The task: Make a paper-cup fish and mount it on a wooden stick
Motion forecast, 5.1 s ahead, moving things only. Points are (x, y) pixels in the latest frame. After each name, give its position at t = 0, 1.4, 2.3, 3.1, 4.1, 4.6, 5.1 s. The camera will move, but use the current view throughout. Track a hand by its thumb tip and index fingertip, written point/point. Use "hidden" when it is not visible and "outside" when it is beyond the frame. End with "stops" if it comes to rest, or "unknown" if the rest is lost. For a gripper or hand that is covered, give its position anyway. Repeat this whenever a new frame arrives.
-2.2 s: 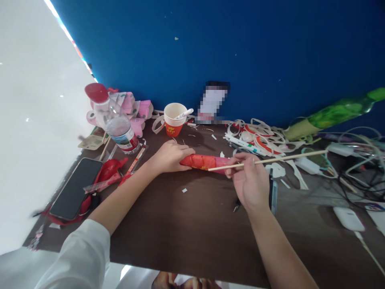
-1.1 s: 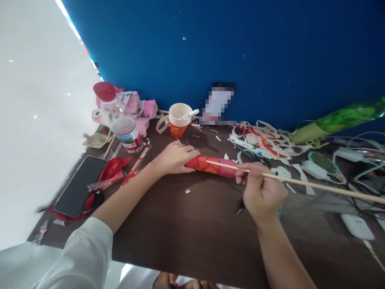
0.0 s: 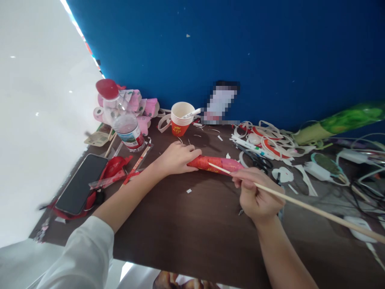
wooden stick: (283, 196) (281, 193) (258, 157) (273, 172) (229, 160) (239, 168) (219, 157)
right hand: (242, 177)/(230, 175) (240, 175)/(228, 174) (226, 157)/(216, 163) (236, 165)/(222, 165) (228, 160)/(230, 144) (222, 166)/(221, 156) (209, 159)/(209, 164)

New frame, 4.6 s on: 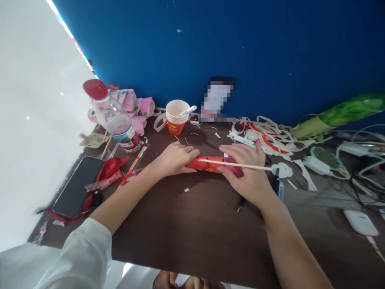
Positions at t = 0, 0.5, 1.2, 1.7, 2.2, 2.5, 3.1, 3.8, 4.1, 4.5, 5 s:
wooden stick: (235, 165) (214, 155) (208, 153) (208, 149) (207, 152) (219, 153) (231, 161) (230, 163) (238, 179) (239, 175) (239, 158)
left hand: (194, 169)/(193, 156) (196, 171)/(195, 156) (203, 164)/(197, 157) (204, 165)/(195, 156) (204, 162)/(196, 159) (205, 164)/(200, 159) (205, 167)/(202, 162) (207, 173)/(202, 164) (197, 182)/(209, 167) (208, 190)/(203, 159) (206, 153)/(201, 149)
right hand: (217, 163)/(217, 153) (203, 157)/(204, 162) (207, 162)/(204, 162) (206, 160)/(204, 162) (218, 171)/(221, 158) (218, 169)/(218, 162) (218, 165)/(215, 160) (220, 165)/(214, 165) (224, 175)/(223, 175) (232, 169)/(228, 169) (231, 154)/(222, 148)

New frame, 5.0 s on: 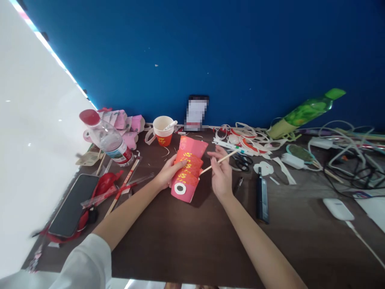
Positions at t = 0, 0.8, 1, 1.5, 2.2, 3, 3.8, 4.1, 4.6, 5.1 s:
wooden stick: (219, 161) (227, 177) (226, 180) (226, 179) (224, 182) (226, 186) (226, 209) (218, 222) (213, 238) (222, 235)
left hand: (189, 160)/(187, 157) (188, 163)/(186, 158) (187, 163)/(184, 157) (187, 163)/(184, 156) (189, 163)/(183, 157) (184, 160)/(185, 156) (181, 155)/(186, 155) (179, 153)/(188, 158) (172, 161)/(188, 171) (176, 162)/(190, 172)
right hand: (211, 159)/(205, 154) (219, 175)/(214, 175) (219, 178)/(213, 177) (220, 177)/(213, 177) (218, 180)/(211, 179) (218, 184)/(211, 182) (212, 200)/(205, 194) (206, 209)/(199, 201) (200, 220)/(193, 216) (208, 217)/(202, 211)

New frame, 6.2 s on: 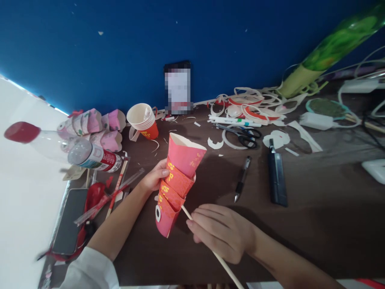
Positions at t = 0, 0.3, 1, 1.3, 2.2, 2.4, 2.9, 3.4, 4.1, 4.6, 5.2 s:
red paper-cup fish: (177, 181) (178, 182) (178, 188) (177, 187) (196, 185) (201, 178) (200, 180) (188, 170) stops
wooden stick: (213, 250) (218, 249) (225, 252) (219, 233) (219, 183) (226, 181) (229, 181) (263, 188) (277, 202) (263, 193) (263, 188)
left hand: (170, 172)/(184, 166) (169, 169)/(183, 167) (171, 171)/(180, 165) (168, 167)/(182, 164) (197, 191)/(193, 167) (196, 197)/(195, 173) (195, 208)/(196, 158) (183, 184)/(181, 154) (174, 177)/(174, 146) (173, 177)/(173, 147) (177, 178)/(177, 151)
right hand: (193, 231)/(188, 223) (199, 227)/(192, 222) (206, 231)/(196, 224) (209, 224)/(196, 217) (209, 170)/(205, 161) (216, 167)/(213, 160) (216, 167)/(213, 160) (249, 165)/(241, 180) (265, 177)/(251, 192) (252, 173)/(241, 189) (247, 168)/(240, 185)

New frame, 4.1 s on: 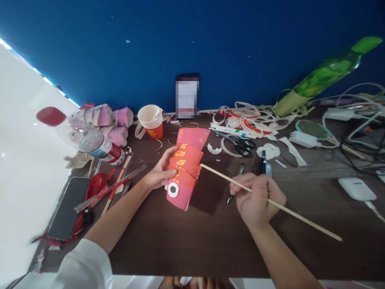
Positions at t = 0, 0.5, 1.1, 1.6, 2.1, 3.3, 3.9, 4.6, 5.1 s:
red paper-cup fish: (186, 166) (187, 166) (188, 168) (189, 167) (190, 166) (194, 187) (190, 192) (189, 186) (189, 189)
wooden stick: (265, 199) (254, 191) (254, 188) (270, 194) (272, 208) (225, 237) (214, 246) (213, 234) (213, 239)
left hand: (177, 172)/(178, 146) (176, 173)/(177, 147) (180, 174)/(181, 151) (181, 176)/(180, 150) (183, 180)/(181, 155) (185, 196)/(196, 172) (183, 200)/(196, 178) (184, 187)/(191, 175) (186, 179)/(191, 180)
right hand: (257, 177)/(245, 190) (247, 173)/(236, 188) (243, 170)/(235, 184) (257, 172)/(247, 190) (244, 176)/(232, 189) (216, 168)/(211, 163) (203, 178)/(197, 175) (204, 174)/(201, 172) (201, 183)/(199, 180)

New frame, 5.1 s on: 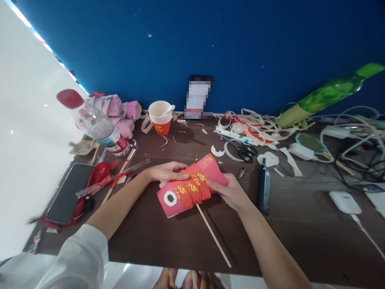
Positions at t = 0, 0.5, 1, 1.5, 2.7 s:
red paper-cup fish: (192, 186) (192, 172) (197, 169) (217, 151) (210, 114)
wooden stick: (213, 234) (230, 213) (215, 210) (196, 187) (178, 147)
left hand: (191, 176)/(194, 178) (187, 162)/(193, 164) (175, 146)/(189, 156) (201, 176)/(202, 170) (183, 142)/(188, 137)
right hand: (205, 182)/(202, 179) (210, 182)/(217, 156) (213, 171)/(209, 163) (224, 165)/(227, 158) (237, 175)/(251, 159)

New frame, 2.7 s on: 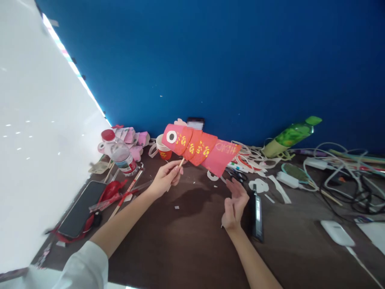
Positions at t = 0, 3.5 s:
red paper-cup fish: (200, 148) (120, 130)
left hand: (181, 167)/(185, 163) (126, 164)/(104, 147)
right hand: (226, 197)/(235, 184) (218, 191)/(219, 184)

